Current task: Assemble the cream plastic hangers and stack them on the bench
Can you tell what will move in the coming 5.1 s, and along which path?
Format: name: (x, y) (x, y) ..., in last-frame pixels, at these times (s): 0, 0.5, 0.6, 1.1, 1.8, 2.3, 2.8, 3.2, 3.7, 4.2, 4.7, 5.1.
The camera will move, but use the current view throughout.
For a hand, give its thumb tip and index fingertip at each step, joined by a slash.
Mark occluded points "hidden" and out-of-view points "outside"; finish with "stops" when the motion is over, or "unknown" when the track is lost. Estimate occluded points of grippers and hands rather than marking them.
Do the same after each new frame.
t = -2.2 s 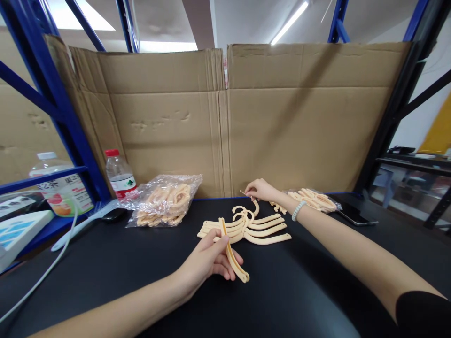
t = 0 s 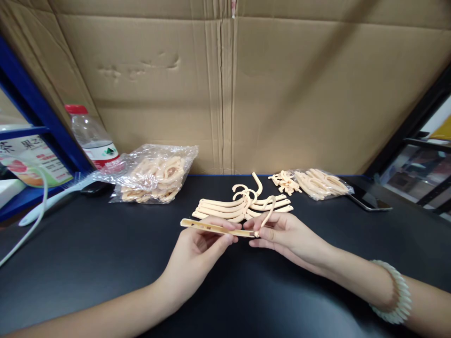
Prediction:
cream plastic hanger arm: (217, 229) (221, 234) (221, 235) (222, 237) (226, 234) (219, 231) (218, 228) (216, 224) (211, 226) (213, 231) (211, 231) (209, 227)
cream plastic hanger hook: (268, 212) (268, 213) (269, 214) (272, 219) (249, 222) (242, 221) (248, 219) (255, 220) (246, 219) (243, 231) (240, 234) (241, 222)
cream plastic hanger arm: (259, 184) (259, 184) (259, 184) (259, 184) (259, 184) (258, 184) (267, 172) (264, 199) (263, 210) (268, 219) (269, 219) (272, 226)
left hand: (236, 235)/(237, 231) (238, 240)/(241, 238) (238, 240)/(242, 239) (243, 245)/(245, 242) (244, 238)/(237, 236) (233, 227)/(232, 232) (230, 221)/(232, 224) (248, 246)/(236, 232) (245, 249)/(242, 244) (249, 256)/(245, 254) (249, 252)/(245, 253) (246, 248)/(238, 245)
right hand: (259, 232)/(257, 230) (255, 234)/(250, 233) (255, 237)/(252, 235) (255, 241)/(258, 240) (257, 226)/(253, 224) (266, 186)/(259, 186) (274, 179)/(270, 177) (280, 203)/(271, 201) (256, 240)/(250, 227) (252, 248)/(250, 244) (249, 253)/(247, 247) (246, 256)/(244, 250)

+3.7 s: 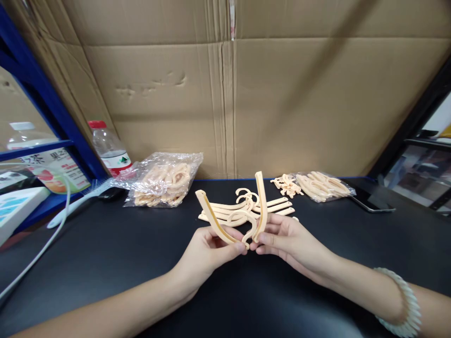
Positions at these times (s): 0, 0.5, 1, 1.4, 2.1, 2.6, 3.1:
cream plastic hanger arm: (216, 225) (218, 230) (216, 230) (215, 227) (228, 234) (233, 234) (233, 229)
cream plastic hanger hook: (248, 219) (245, 230) (243, 233) (243, 222) (254, 218) (252, 206) (247, 204)
cream plastic hanger arm: (263, 210) (268, 218) (269, 218) (272, 225) (276, 234) (271, 230) (265, 223)
left hand: (247, 246)/(245, 242) (251, 252)/(247, 251) (251, 248)/(247, 250) (248, 245)/(241, 242) (224, 217)/(217, 217) (215, 230)/(215, 237) (223, 229)/(226, 223)
right hand: (257, 238)/(252, 226) (253, 245)/(252, 242) (251, 249)/(250, 245) (248, 252)/(246, 247) (285, 230)/(287, 224) (285, 233)/(285, 234) (273, 221)/(262, 201)

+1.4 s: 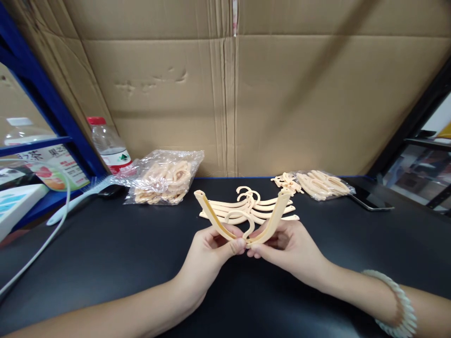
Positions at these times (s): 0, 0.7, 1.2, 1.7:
cream plastic hanger arm: (217, 223) (230, 231) (235, 232) (235, 226)
cream plastic hanger hook: (245, 219) (256, 215) (254, 204) (248, 202)
cream plastic hanger arm: (274, 222) (278, 231) (273, 227) (267, 221)
left hand: (250, 241)/(243, 239) (226, 215)/(218, 214) (216, 227)/(217, 234) (224, 226)/(227, 221)
right hand: (250, 249)/(249, 244) (286, 227)/(288, 221) (286, 231)/(286, 232) (274, 218)/(264, 199)

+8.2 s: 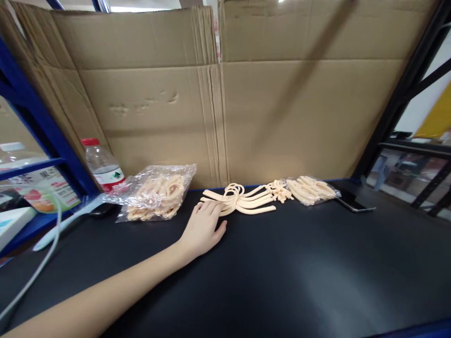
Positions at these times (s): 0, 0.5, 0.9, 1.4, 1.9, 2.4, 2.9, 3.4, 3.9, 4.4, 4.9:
cream plastic hanger hook: (235, 192) (233, 191) (233, 191) (237, 190) (239, 187) (234, 179) (227, 182) (228, 184) (229, 192) (229, 187) (228, 186)
cream plastic hanger arm: (256, 210) (256, 210) (252, 210) (256, 218) (256, 221) (253, 213) (253, 211) (254, 210) (251, 208) (252, 214) (253, 215)
cream hooked hanger end piece: hidden hidden hidden hidden (289, 188) (284, 176) (274, 189) (287, 198) (285, 200) (282, 203) (282, 204)
left hand: (222, 221)/(225, 208) (216, 216)/(220, 212) (216, 215)/(218, 216) (218, 215)/(220, 215) (219, 215)/(220, 215) (217, 213)/(220, 209) (217, 214)/(221, 210) (217, 214)/(221, 210) (216, 214)/(220, 211) stops

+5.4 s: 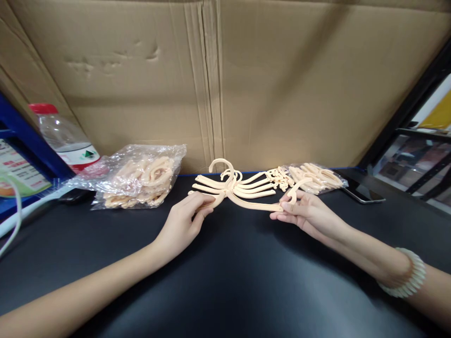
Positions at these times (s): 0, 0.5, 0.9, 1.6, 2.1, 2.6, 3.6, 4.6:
cream plastic hanger arm: (214, 204) (210, 201) (212, 213) (208, 225) (210, 233) (208, 233) (207, 228) (207, 229)
cream plastic hanger hook: (225, 164) (220, 162) (230, 180) (237, 196) (237, 204) (236, 207) (233, 202) (233, 205)
cream plastic hanger arm: (254, 206) (254, 195) (255, 214) (264, 221) (266, 228) (265, 229) (262, 223) (260, 225)
cream hooked hanger end piece: (295, 191) (298, 186) (294, 207) (304, 212) (307, 219) (303, 220) (300, 215) (300, 215)
left hand: (210, 206)/(215, 204) (211, 207)/(215, 200) (211, 216)/(217, 215) (186, 221)/(188, 214) (185, 234)/(189, 234) (182, 234)/(184, 233) (185, 229)/(183, 231) (191, 212)/(197, 207)
right hand: (280, 204)/(285, 203) (289, 189)/(287, 189) (296, 207)/(299, 206) (303, 201)/(304, 202) (308, 222)/(311, 221) (307, 223)/(312, 220) (300, 220)/(310, 216) (298, 184)/(299, 187)

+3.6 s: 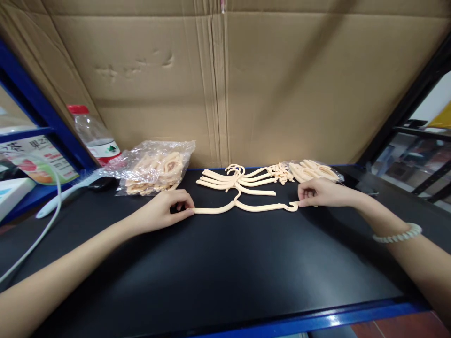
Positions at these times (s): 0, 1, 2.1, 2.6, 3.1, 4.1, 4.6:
cream plastic hanger: (235, 186) (235, 186) (235, 180) (233, 181) (226, 181) (224, 183) (225, 186)
cream hooked hanger end piece: hidden hidden hidden (284, 162) (277, 169) (282, 187) (282, 188)
left hand: (195, 211)/(193, 213) (200, 197)/(204, 194) (215, 184)/(217, 183) (210, 195)/(207, 194) (207, 200)/(200, 201) (205, 203)/(200, 203) (205, 204)/(200, 205)
right hand: (295, 207)/(305, 204) (295, 177)/(297, 180) (274, 174)/(277, 177) (283, 160)/(279, 162) (288, 171)/(280, 174) (277, 192)/(284, 196) (275, 194)/(282, 196)

